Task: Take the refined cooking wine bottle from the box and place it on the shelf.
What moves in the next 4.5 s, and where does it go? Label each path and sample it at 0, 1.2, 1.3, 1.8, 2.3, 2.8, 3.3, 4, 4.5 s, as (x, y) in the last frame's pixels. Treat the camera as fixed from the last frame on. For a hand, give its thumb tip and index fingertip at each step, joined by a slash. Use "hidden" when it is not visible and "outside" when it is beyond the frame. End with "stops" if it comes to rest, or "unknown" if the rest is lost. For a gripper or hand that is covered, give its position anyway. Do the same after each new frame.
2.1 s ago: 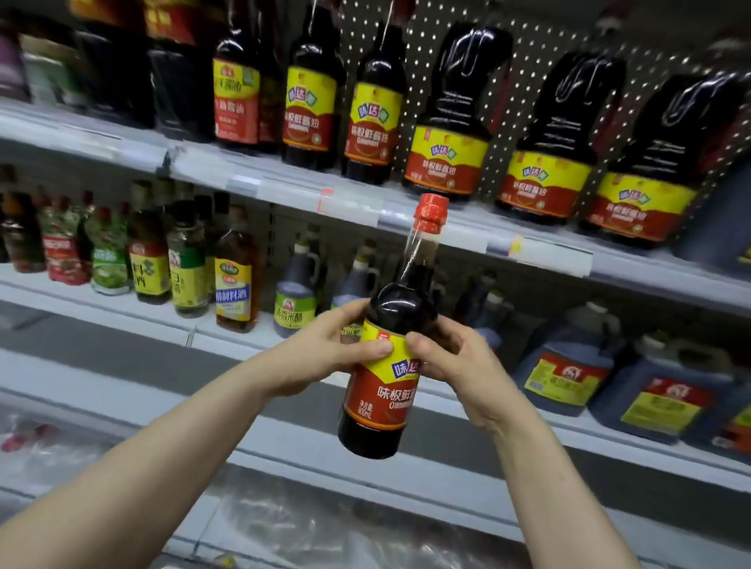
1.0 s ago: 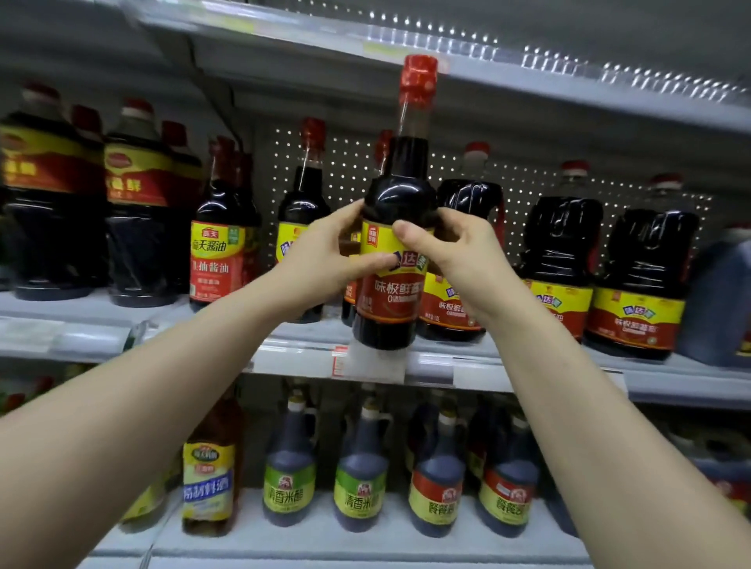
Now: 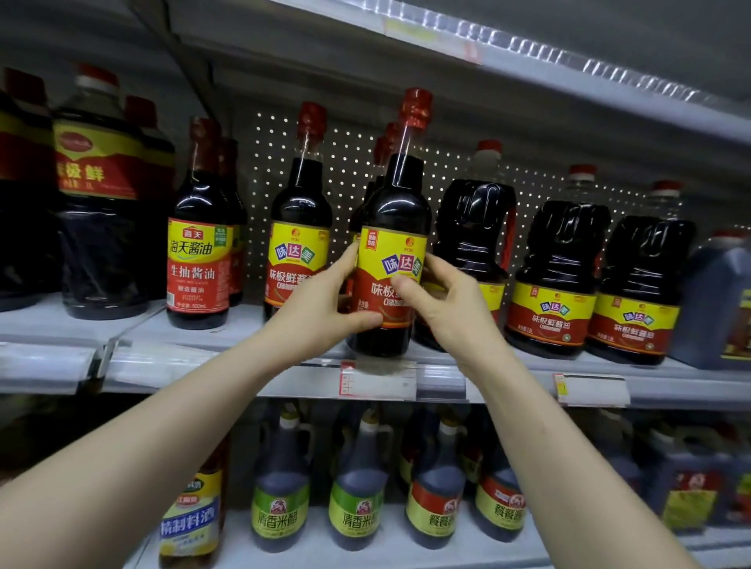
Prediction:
red-capped soy sauce bottle: (393, 241) (384, 245) (383, 245) (375, 244) (374, 243) (371, 259) stops
left hand: (382, 317)/(367, 236) (374, 311)/(358, 228) (371, 311)/(355, 227) (365, 304)/(346, 224) (362, 305)/(347, 226) (398, 341)/(395, 288) outside/(352, 529) outside outside
right hand: (392, 275)/(399, 252) (379, 314)/(409, 253) (377, 313)/(407, 250) (369, 306)/(405, 242) (372, 304)/(404, 242) (418, 345)/(422, 295) outside/(393, 524) outside outside

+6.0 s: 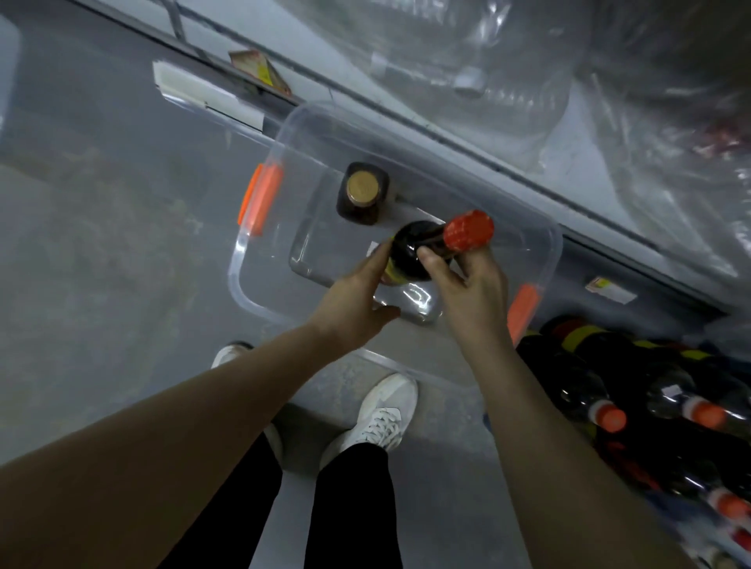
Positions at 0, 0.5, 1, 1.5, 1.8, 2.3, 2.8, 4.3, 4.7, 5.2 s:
left hand: (394, 310)/(391, 236) (385, 448)/(395, 241) unknown

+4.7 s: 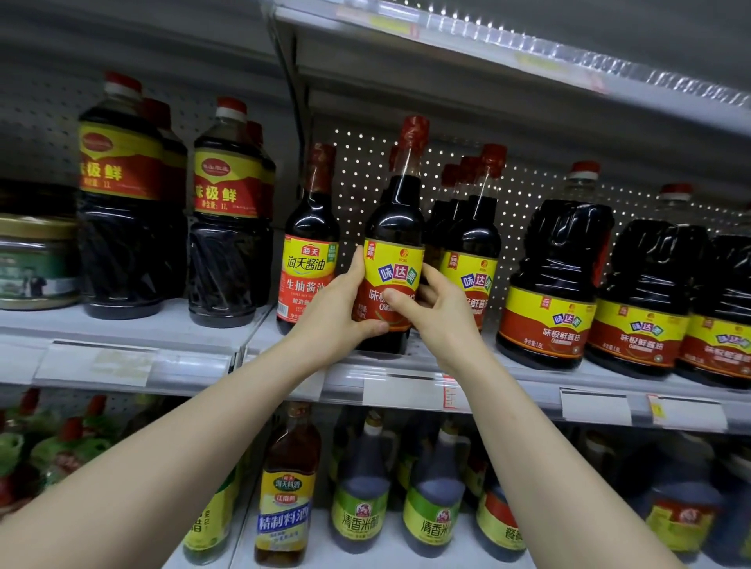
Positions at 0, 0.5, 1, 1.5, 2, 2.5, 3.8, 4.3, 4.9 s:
left hand: (388, 324)/(361, 240) (390, 324)/(369, 240) (388, 316)/(366, 239) (385, 313)/(364, 243) (380, 308)/(365, 250) (455, 425)/(449, 371) outside outside outside
right hand: (384, 290)/(400, 263) (386, 295)/(403, 264) (384, 291)/(400, 258) (383, 289)/(399, 264) (405, 302)/(418, 273) (484, 431)/(478, 381) outside outside outside

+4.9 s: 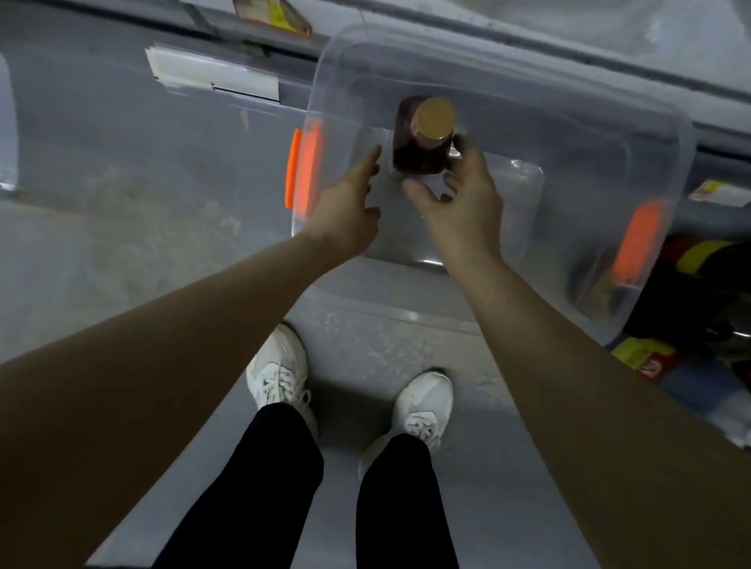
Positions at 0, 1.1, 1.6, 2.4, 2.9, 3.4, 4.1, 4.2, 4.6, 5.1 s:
gold-capped cooking wine bottle: (422, 135) (504, 173) hidden hidden hidden hidden hidden hidden hidden hidden
left hand: (373, 210)/(372, 144) (446, 228)/(466, 185) unknown
right hand: (405, 180)/(451, 141) (520, 174)/(529, 159) outside unknown

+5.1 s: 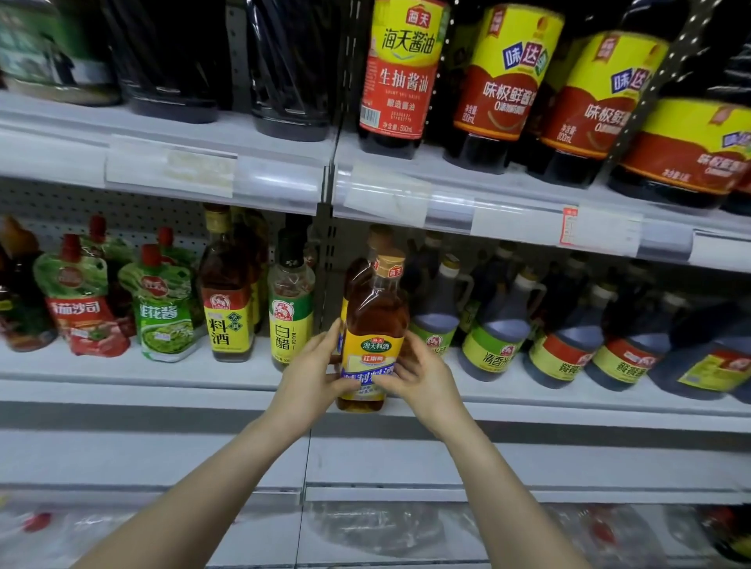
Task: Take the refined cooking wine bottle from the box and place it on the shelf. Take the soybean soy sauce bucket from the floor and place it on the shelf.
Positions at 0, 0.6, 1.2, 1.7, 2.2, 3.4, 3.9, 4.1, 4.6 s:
gold-capped cooking wine bottle: (374, 339) (367, 333) (363, 314) (365, 298) (367, 296) (415, 332) hidden hidden hidden
left hand: (359, 380)/(339, 312) (355, 378)/(333, 300) (352, 360)/(351, 310) (353, 342)/(344, 315) (350, 339)/(341, 321) (621, 525)/(613, 493) outside outside outside
right hand: (375, 380)/(390, 333) (360, 382)/(384, 324) (363, 366)/(385, 311) (365, 351)/(378, 320) (362, 345)/(377, 324) (639, 541)/(629, 496) outside outside outside

